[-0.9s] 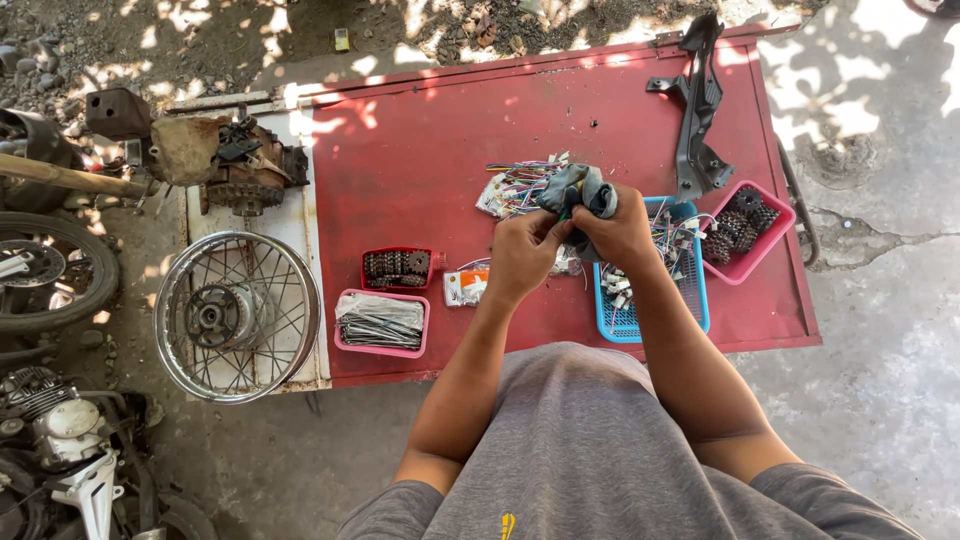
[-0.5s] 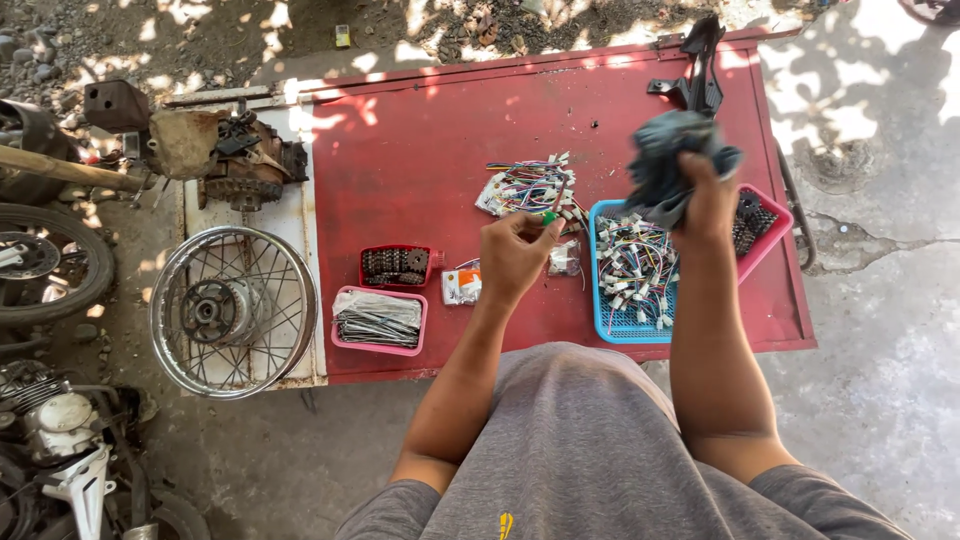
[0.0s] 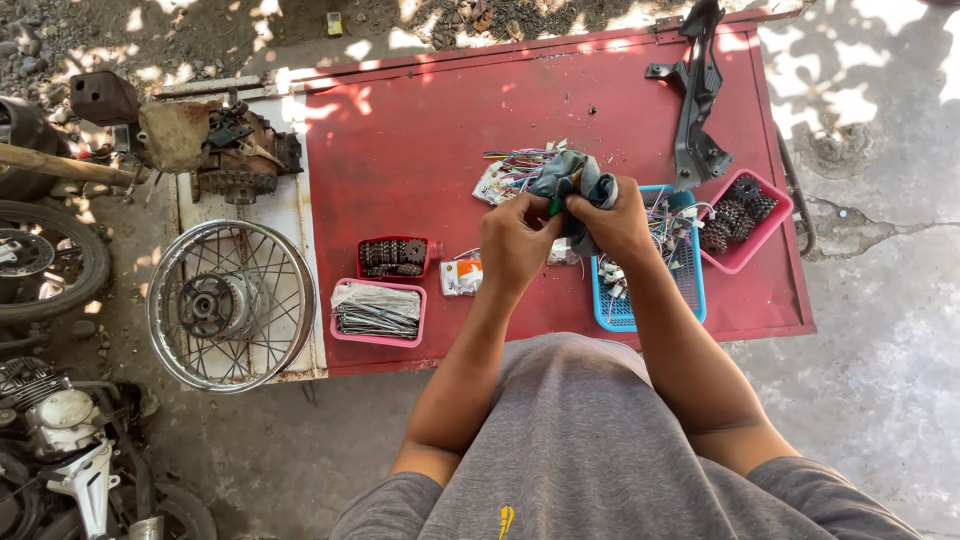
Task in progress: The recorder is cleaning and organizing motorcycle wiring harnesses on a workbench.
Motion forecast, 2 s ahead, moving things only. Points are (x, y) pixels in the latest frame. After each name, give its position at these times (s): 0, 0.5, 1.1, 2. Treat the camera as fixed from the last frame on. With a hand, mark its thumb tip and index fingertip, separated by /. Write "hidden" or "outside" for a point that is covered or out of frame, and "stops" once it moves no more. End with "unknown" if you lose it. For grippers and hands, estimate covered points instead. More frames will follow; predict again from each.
blue-gray cleaning rag: (576, 181) (578, 180) (688, 140) (574, 180)
right hand: (565, 204)/(578, 207) (575, 198)/(582, 205) (690, 136)/(706, 133) (572, 198)/(580, 202)

